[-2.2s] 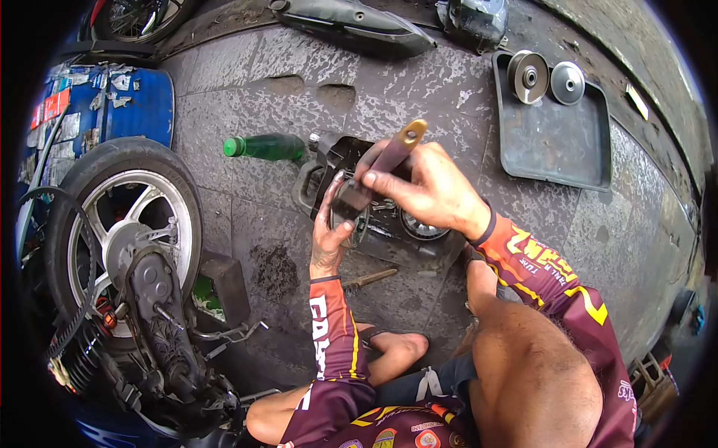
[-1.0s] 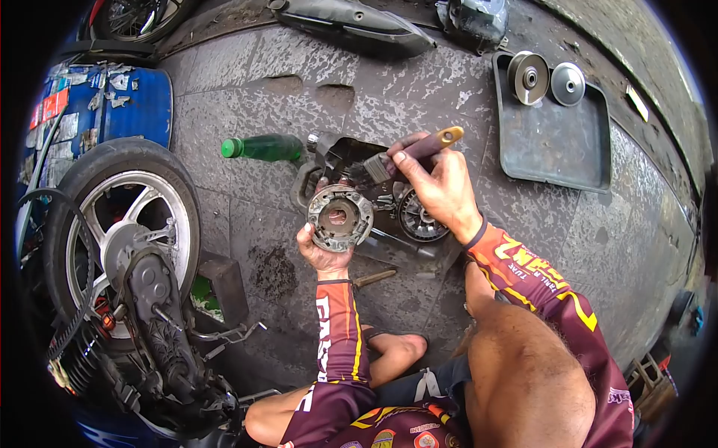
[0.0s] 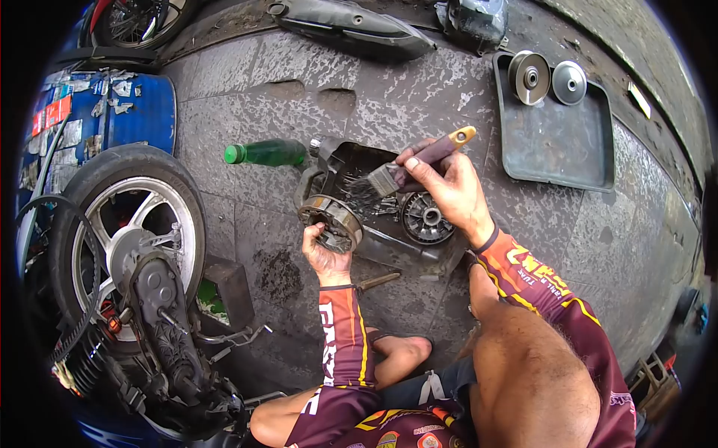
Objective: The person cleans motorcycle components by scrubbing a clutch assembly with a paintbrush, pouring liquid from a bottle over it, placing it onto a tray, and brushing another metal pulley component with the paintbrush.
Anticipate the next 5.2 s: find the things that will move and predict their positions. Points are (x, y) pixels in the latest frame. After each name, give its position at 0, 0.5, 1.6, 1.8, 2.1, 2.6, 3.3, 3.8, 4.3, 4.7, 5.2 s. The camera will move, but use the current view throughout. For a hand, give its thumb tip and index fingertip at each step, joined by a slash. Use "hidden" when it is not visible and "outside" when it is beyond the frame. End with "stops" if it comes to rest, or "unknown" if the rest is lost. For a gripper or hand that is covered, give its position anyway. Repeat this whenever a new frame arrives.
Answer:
round metal clutch assembly: (332, 223) (338, 222) (334, 206) (342, 207) (345, 206) (335, 206) (342, 207) (339, 205) (344, 207) (355, 210) (351, 214)
paintbrush with yellow-tipped handle: (415, 162) (408, 165) (420, 196) (407, 199) (414, 204) (410, 183) (372, 214) (381, 202) (361, 182) (362, 178) (367, 179)
left hand: (318, 226)/(316, 204) (325, 228)/(310, 196) (329, 213)/(330, 198) (338, 215)/(341, 203) (335, 217)/(337, 203) (332, 215)/(328, 196) (342, 216)/(318, 195) (315, 209)/(318, 198) (346, 214)/(328, 190) (356, 219)/(337, 192) (350, 223)/(328, 196)
right hand: (409, 162)/(402, 165) (398, 172)/(395, 171) (411, 200)/(405, 200) (398, 206)/(394, 203) (404, 210)/(399, 208) (405, 188)/(404, 191) (379, 228)/(373, 221) (380, 208)/(379, 204) (353, 198)/(347, 193) (359, 186)/(356, 180) (369, 183)/(369, 181)

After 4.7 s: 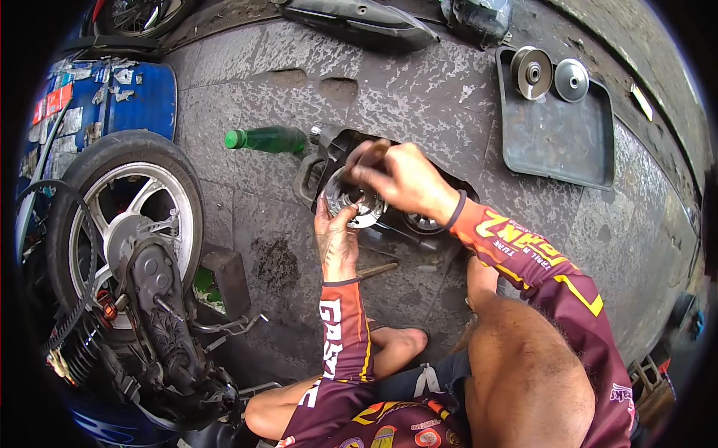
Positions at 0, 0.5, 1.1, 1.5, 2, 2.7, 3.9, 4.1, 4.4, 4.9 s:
round metal clutch assembly: (355, 197) (350, 201) (325, 191) (330, 195) (335, 196) (337, 209) (349, 211) stops
paintbrush with yellow-tipped handle: (362, 164) (367, 165) (382, 185) (367, 193) (360, 201) (358, 200) (363, 205) (377, 202) (382, 179) (371, 184)
left hand: (355, 206)/(336, 179) (348, 211)/(328, 183) (285, 211)/(310, 178) (288, 210)/(311, 182) (294, 209)/(313, 184) (292, 210)/(325, 171) (313, 207)/(342, 174) (303, 199)/(334, 174) (303, 203)/(327, 179) (316, 203)/(325, 180)
right hand: (359, 172)/(356, 166) (369, 169)/(369, 167) (368, 197)/(363, 195) (358, 203)/(358, 201) (354, 215)/(346, 204) (356, 217)/(351, 204) (369, 217)/(361, 209) (382, 211)/(371, 201) (376, 190)/(375, 182) (364, 191)/(365, 183)

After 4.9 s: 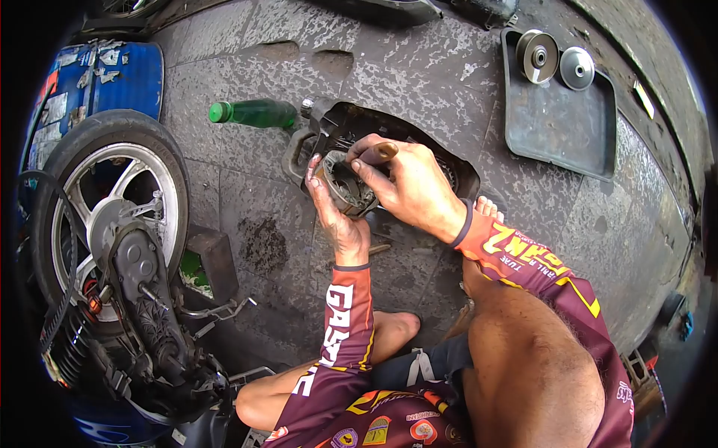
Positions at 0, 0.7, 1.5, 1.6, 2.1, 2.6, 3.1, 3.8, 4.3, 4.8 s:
paintbrush with yellow-tipped handle: (368, 159) (357, 164) (358, 164) (360, 172) (371, 146) (381, 133) (361, 160) (368, 179) (364, 175) (354, 164)
left hand: (307, 180)/(317, 156) (292, 189)/(319, 159) (307, 179)/(319, 151) (320, 187)/(319, 149) (321, 181)/(320, 146) (319, 182)/(316, 148) (318, 162)/(328, 145) (298, 176)/(335, 145) (283, 184)/(313, 145) (284, 194)/(312, 151)
right hand: (360, 167)/(361, 158) (359, 174)/(350, 164) (360, 179)/(352, 165) (361, 194)/(359, 183) (364, 157)/(363, 144) (379, 145)/(376, 134) (363, 171)/(356, 160) (362, 191)/(356, 182) (350, 189)/(344, 180) (349, 187)/(352, 179)

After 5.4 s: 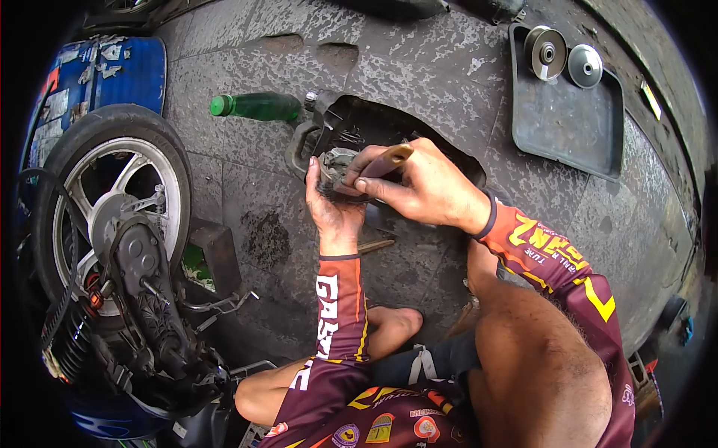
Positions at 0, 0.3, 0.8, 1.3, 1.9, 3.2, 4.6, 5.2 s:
round metal clutch assembly: (342, 176) (347, 181) (338, 196) (358, 171) (353, 172) (346, 170) (344, 170) (341, 183)
paintbrush with yellow-tipped handle: (376, 169) (407, 138) (386, 148) (384, 167) (392, 139) (401, 165) (381, 171) (394, 185)
left hand: (306, 164)/(338, 145) (294, 166)/(330, 148) (277, 189)/(328, 162) (316, 166)/(336, 157) (314, 166)/(331, 159) (304, 170)/(322, 159) (317, 168)/(318, 163) (349, 181)/(326, 170)
right hand: (364, 189)/(358, 179) (393, 148)/(390, 147) (386, 153)/(382, 143) (375, 185)/(365, 173) (391, 144)/(387, 135) (402, 173)/(397, 170) (378, 187)/(377, 184) (354, 116)/(333, 98)

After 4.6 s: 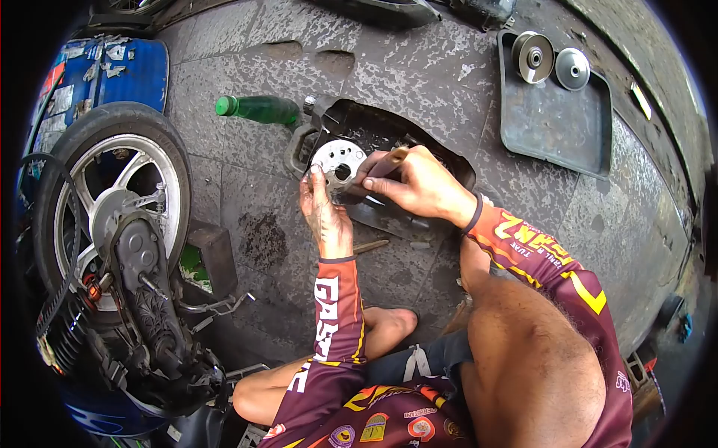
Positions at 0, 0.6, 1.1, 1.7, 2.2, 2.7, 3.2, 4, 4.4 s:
round metal clutch assembly: (340, 170) (337, 182) (317, 193) (341, 187) (384, 187) (381, 184) (372, 194) (372, 201) (370, 192)
paintbrush with yellow-tipped handle: (376, 172) (388, 187) (388, 187) (388, 187) hidden hidden hidden hidden hidden
green plastic bottle: (260, 109) (260, 109) (258, 110) (364, 145) (488, 254) (480, 273) (450, 291) (471, 255) (491, 256)
left hand: (314, 167)/(316, 164) (345, 179)/(323, 170) (313, 206)/(300, 190) (325, 183)/(321, 171) (333, 173)/(368, 155) (335, 165)/(365, 157) (321, 175)/(358, 161) (354, 185)/(362, 177) (333, 183)/(347, 172)
right hand: (372, 183)/(371, 181) (351, 118)/(331, 100) (284, 126)/(261, 95) (447, 152)/(414, 91) (549, 243)/(560, 207) (549, 254)/(560, 225) (525, 266)/(533, 237) (538, 241)/(549, 202) (553, 243)/(564, 206)

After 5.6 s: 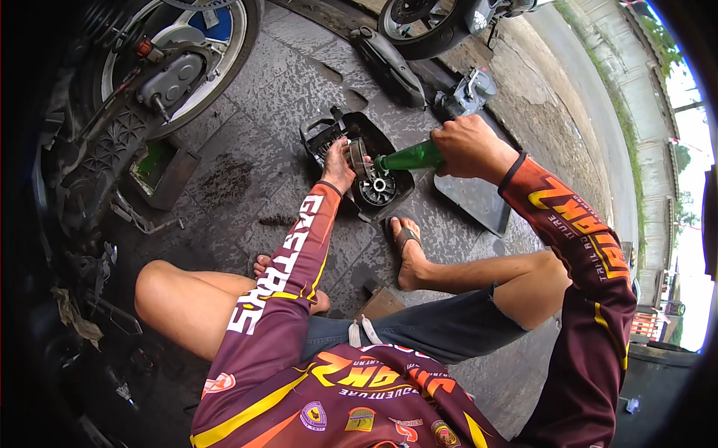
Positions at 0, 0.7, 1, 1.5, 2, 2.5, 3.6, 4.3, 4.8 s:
round metal clutch assembly: (359, 158) (363, 153) (362, 153) (358, 144) (367, 148) (365, 155) (366, 152) (353, 159) (347, 149)
green plastic bottle: (420, 157) (422, 135) (422, 150) (422, 139) (424, 129) (423, 136) (431, 125) (433, 122) (437, 128)
left hand: (342, 136)/(359, 141) (348, 131)/(361, 139) (346, 129)/(359, 137) (375, 153)/(359, 144) (371, 160)/(357, 146) (366, 165)/(354, 155) (366, 160)/(357, 149) (335, 156)/(338, 138) (329, 144)/(338, 138)
right hand: (448, 174)/(450, 146) (454, 144)/(457, 128) (450, 160)/(452, 140) (455, 148)/(456, 127) (453, 142)/(454, 118) (452, 148)/(456, 123) (462, 135)/(463, 113) (462, 136)/(463, 112) (466, 142)/(468, 118)

